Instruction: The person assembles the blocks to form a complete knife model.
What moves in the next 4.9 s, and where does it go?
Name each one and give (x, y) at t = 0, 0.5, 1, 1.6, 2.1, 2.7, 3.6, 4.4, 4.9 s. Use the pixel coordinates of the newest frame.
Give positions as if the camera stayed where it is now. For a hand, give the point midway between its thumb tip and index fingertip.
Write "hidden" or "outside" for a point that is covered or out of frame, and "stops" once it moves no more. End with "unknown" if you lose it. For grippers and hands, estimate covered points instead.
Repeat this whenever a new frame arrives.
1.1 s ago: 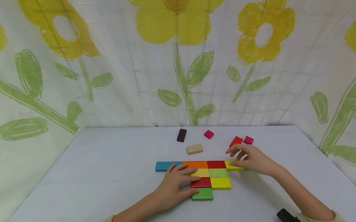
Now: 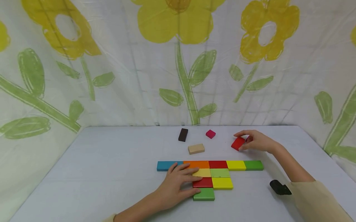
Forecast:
bright red rectangular block: (238, 144) (236, 145) (237, 144) (238, 146) (235, 158) (229, 178) (226, 192) stops
right hand: (234, 143) (234, 146) (234, 145) (235, 148) (232, 160) (226, 179) (222, 193) stops

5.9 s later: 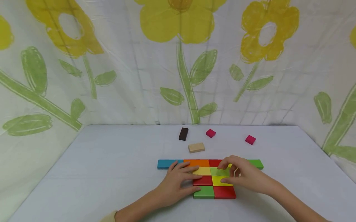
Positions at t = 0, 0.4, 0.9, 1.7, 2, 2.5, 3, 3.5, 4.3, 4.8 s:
natural wood rectangular block: (196, 147) (196, 147) (196, 147) (196, 147) (196, 147) (198, 147) (207, 145) (220, 151) (236, 164) (239, 168)
right hand: (218, 176) (211, 158) (202, 148) (193, 148) (192, 149) (194, 148) (202, 146) (216, 152) (232, 164) (235, 169)

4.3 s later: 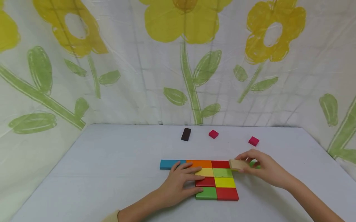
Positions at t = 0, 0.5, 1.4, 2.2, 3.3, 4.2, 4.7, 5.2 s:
natural wood rectangular block: (239, 165) (242, 170) (242, 173) stops
right hand: (235, 166) (238, 171) (237, 174) (236, 175) (220, 156) (197, 139) (189, 136) (183, 135)

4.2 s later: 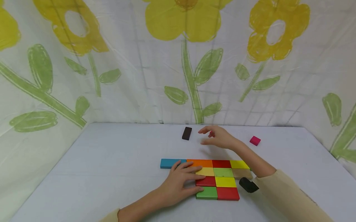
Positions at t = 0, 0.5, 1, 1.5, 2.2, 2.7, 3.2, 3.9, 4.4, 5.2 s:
dark brown rectangular block: (187, 133) (187, 133) (187, 133) (189, 135) (191, 135) (192, 135) (194, 135) (201, 138) (208, 145) (222, 161)
right hand: (198, 138) (190, 135) (184, 134) (185, 135) (187, 136) (188, 136) (190, 135) (197, 139) (204, 147) (218, 163)

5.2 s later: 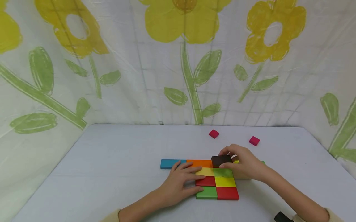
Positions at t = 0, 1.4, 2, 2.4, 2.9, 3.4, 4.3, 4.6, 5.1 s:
dark brown rectangular block: (222, 161) (247, 177) (247, 181) stops
right hand: (217, 163) (243, 180) (243, 183) (243, 184) (243, 184) (247, 184) (247, 184) (250, 179) (259, 160)

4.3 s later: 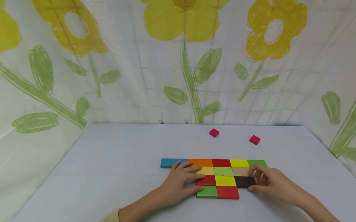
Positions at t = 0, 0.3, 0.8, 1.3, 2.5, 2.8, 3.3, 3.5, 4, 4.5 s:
small magenta square block: (255, 140) (255, 140) (255, 140) (255, 140) (254, 140) (254, 141) (254, 143) (253, 144) (257, 145) (260, 153)
right hand: (247, 183) (250, 178) (259, 159) (258, 143) (254, 142) (255, 144) (254, 143) (254, 145) (258, 147) (261, 156)

